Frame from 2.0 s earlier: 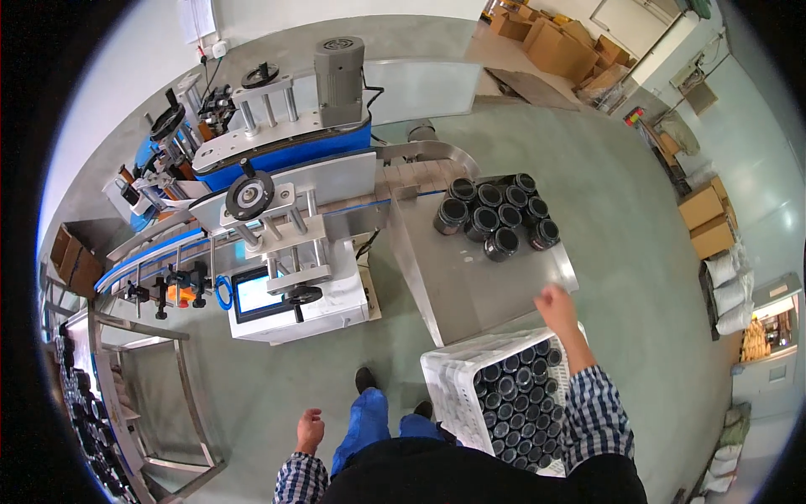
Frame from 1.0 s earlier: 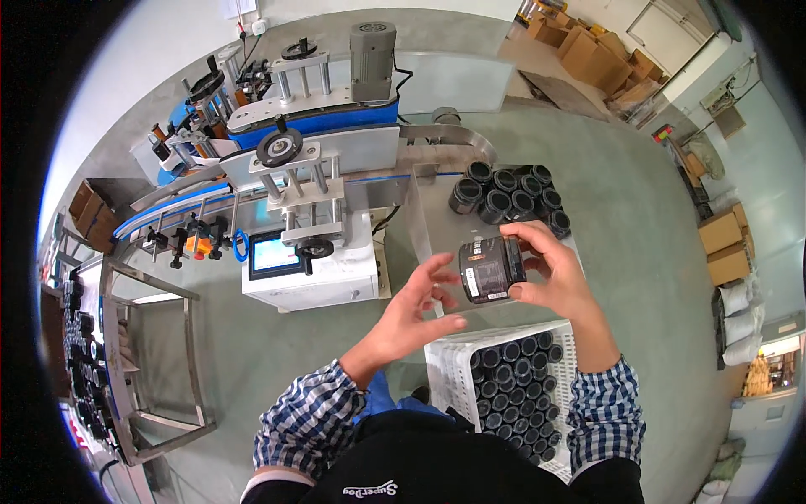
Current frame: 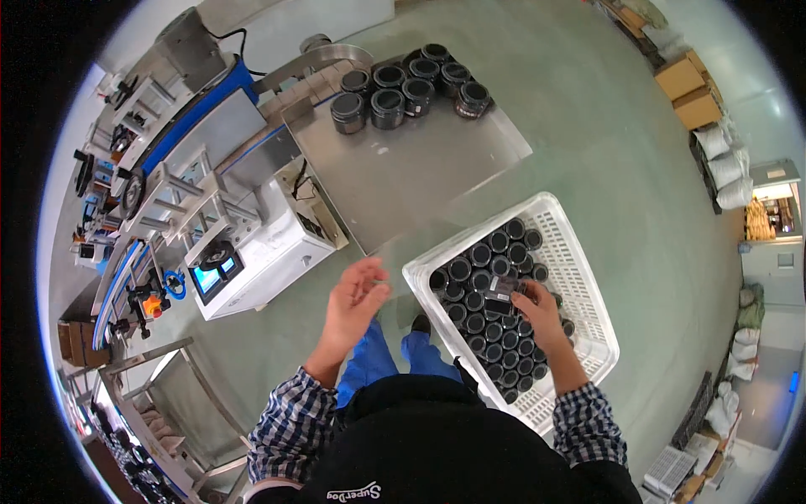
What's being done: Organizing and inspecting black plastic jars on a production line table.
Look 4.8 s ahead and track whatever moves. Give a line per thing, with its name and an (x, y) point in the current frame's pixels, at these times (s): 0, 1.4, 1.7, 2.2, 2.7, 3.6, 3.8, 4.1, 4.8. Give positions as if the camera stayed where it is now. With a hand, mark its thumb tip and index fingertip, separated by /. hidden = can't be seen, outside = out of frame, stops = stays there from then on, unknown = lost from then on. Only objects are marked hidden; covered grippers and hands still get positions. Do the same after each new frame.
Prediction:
black plastic jar: (472, 100) (472, 100) (472, 103) (411, 148) (388, 270) (450, 339) (513, 290) (495, 316) (464, 319)
left hand: (390, 292)/(383, 259) (343, 318)/(346, 313) (322, 338)/(326, 335) (358, 279)/(344, 250) (426, 298)/(357, 196) (455, 337)/(405, 237) (434, 310)/(424, 262) (387, 315)/(394, 313) (412, 323)/(420, 321)
right hand: (513, 298)/(517, 289) (478, 131)/(490, 113) (473, 116)/(484, 86) (429, 148)/(433, 123) (426, 207)/(414, 182) (494, 325)/(452, 228) (520, 307)/(516, 256) (488, 324)/(502, 310) (461, 319)/(471, 310)

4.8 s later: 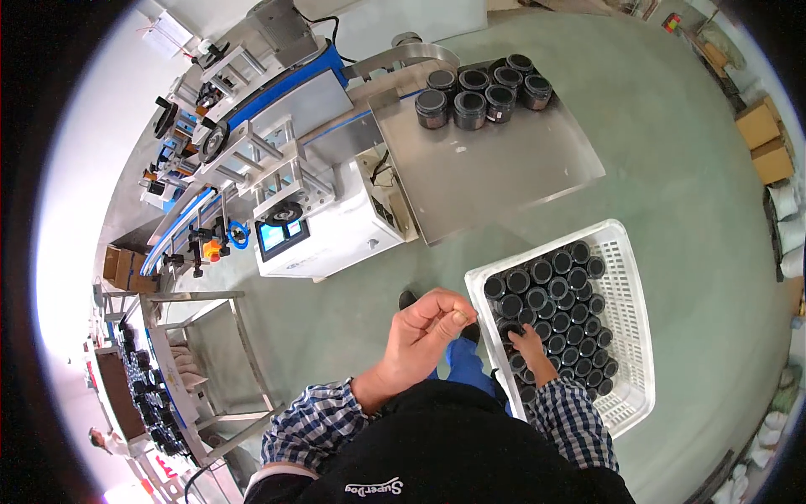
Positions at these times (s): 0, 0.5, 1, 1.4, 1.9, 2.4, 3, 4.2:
black plastic jar: (432, 108) (432, 108) hidden hidden hidden (422, 142) (347, 151) (519, 246)
left hand: (456, 317)/(464, 318) (402, 307)/(408, 312) (325, 298)/(317, 272) (308, 303)/(296, 282) (309, 315)/(297, 295) (312, 325)/(304, 304) (368, 234)/(329, 151) (467, 204)/(545, 255)
right hand: (509, 333)/(521, 327) (511, 221)/(517, 207) (454, 127)/(439, 96) (434, 144)/(423, 112) (475, 132)/(460, 109) (430, 141)/(424, 112) (394, 161)/(406, 109) (541, 266)/(520, 173)

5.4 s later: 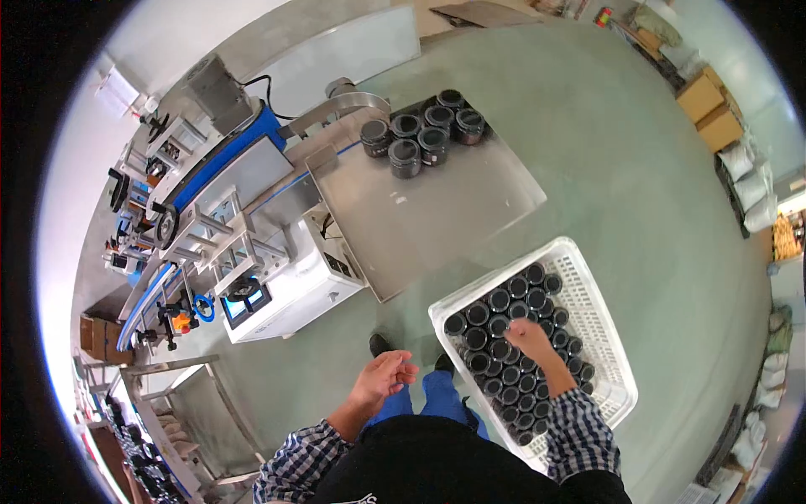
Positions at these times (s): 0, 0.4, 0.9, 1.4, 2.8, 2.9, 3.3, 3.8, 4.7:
black plastic jar: (404, 157) (405, 156) (412, 208) (368, 344) (555, 330) (556, 336) (525, 336) stops
black plastic jar: (432, 145) (432, 145) (432, 145) (432, 145) (432, 145) (432, 145) (432, 145) (432, 145) (447, 188)
left hand: (401, 354)/(411, 357) (372, 350)/(386, 350) (352, 341)/(367, 339) (381, 359)/(392, 278) (459, 371)/(451, 333) (442, 378)/(442, 353) (421, 390)/(420, 376) (427, 368)/(428, 356) (384, 317)/(387, 311)
right hand: (508, 337)/(517, 325) (429, 179)/(417, 149) (440, 221)/(426, 188) (447, 352)/(398, 303) (553, 345)/(572, 313) (548, 347)/(568, 324) (515, 340)/(539, 330) (540, 286)/(548, 275) (457, 200)/(464, 165)

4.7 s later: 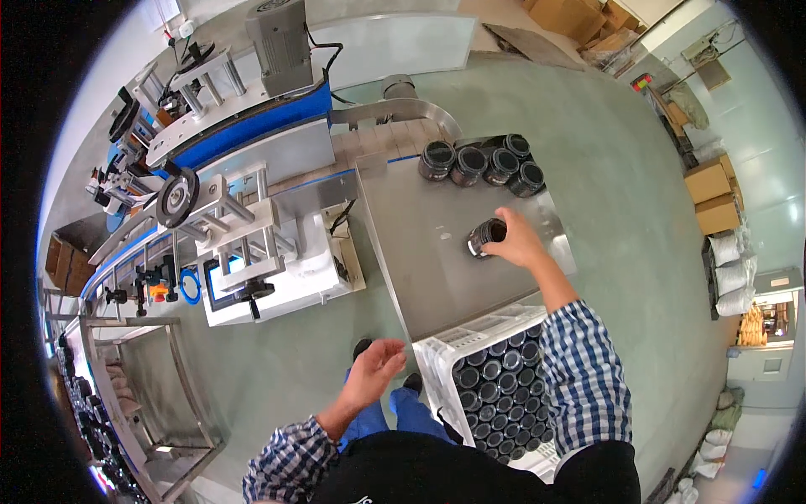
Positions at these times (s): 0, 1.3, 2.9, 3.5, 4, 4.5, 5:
black plastic jar: (486, 237) (557, 365) hidden hidden hidden hidden hidden
black plastic jar: (526, 179) (526, 179) (513, 209) (516, 361) (553, 434) (569, 437) (569, 372)
left hand: (402, 356)/(403, 347) (488, 410)/(491, 375) (395, 374)/(394, 361) (491, 376)/(499, 322) (518, 449)/(536, 388) (535, 448)/(560, 405) (489, 417)/(495, 393)
right hand: (490, 250)/(504, 215) (557, 375)/(571, 357) (519, 222)/(528, 191) (534, 387)/(537, 328) (562, 447)/(580, 410) (571, 453)/(589, 416) (561, 375)/(577, 365)

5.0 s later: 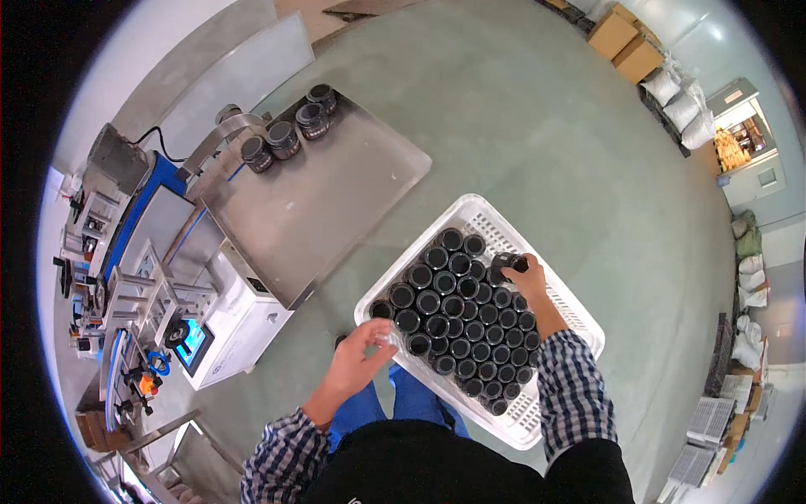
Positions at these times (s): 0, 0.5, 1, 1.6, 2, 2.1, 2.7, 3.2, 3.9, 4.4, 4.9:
black plastic jar: (508, 267) (484, 266) hidden hidden hidden hidden hidden hidden hidden hidden hidden
black plastic jar: (257, 154) (257, 154) (257, 154) (252, 176) (254, 201) (279, 202) (361, 296) (387, 313) (362, 334) (373, 346) (375, 344)
left hand: (394, 354)/(389, 326) (374, 375)/(366, 360) (345, 363)/(342, 347) (270, 355)/(269, 343) (259, 311)/(262, 295) (274, 312)/(282, 297) (345, 341)/(359, 282) (372, 362)/(365, 281) (355, 381)/(336, 295) (388, 383)/(291, 320) (374, 363)/(328, 331)
right hand: (500, 274)/(518, 255) (477, 273)/(493, 262) (363, 189)/(363, 167) (262, 181)/(245, 158) (267, 216)/(247, 172) (293, 221)/(272, 174) (387, 322)/(349, 254) (421, 347)/(377, 277) (413, 371)/(357, 298) (415, 383)/(363, 309) (414, 373)/(356, 328)

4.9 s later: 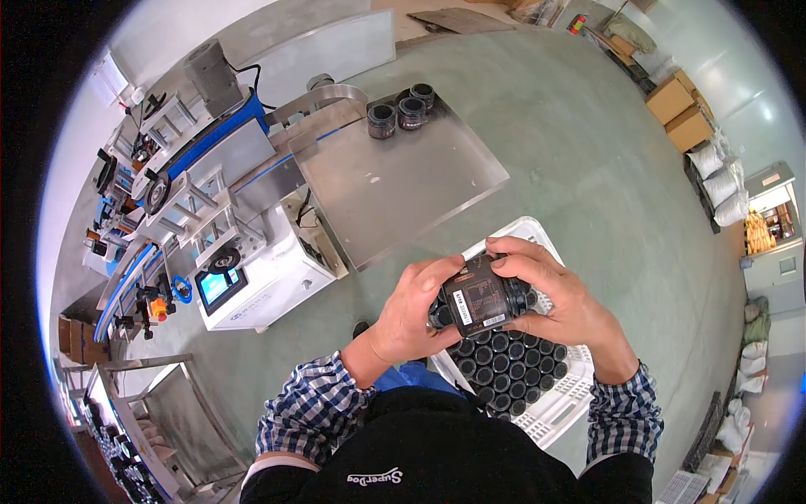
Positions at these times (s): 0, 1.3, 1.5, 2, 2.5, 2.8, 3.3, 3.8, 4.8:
black plastic jar: (484, 296) (469, 351) (470, 351) hidden hidden hidden hidden hidden hidden
black plastic jar: (382, 121) (382, 121) (382, 121) (382, 121) (375, 138) (366, 176) (408, 236) (427, 261) (494, 270)
left hand: (465, 319)/(464, 270) (413, 349)/(408, 323) (409, 343)/(404, 318) (376, 315)/(375, 300) (336, 306)/(336, 296) (347, 250)/(353, 237) (391, 263)/(406, 212) (431, 314)/(392, 224) (455, 312)/(444, 244)
right hand: (509, 326)/(496, 269) (461, 355)/(483, 345) (471, 352)/(488, 341) (417, 165)/(423, 143) (381, 144)/(387, 121) (386, 191)/(375, 155) (448, 274)/(414, 211) (462, 305)/(434, 206) (509, 300)/(508, 249)

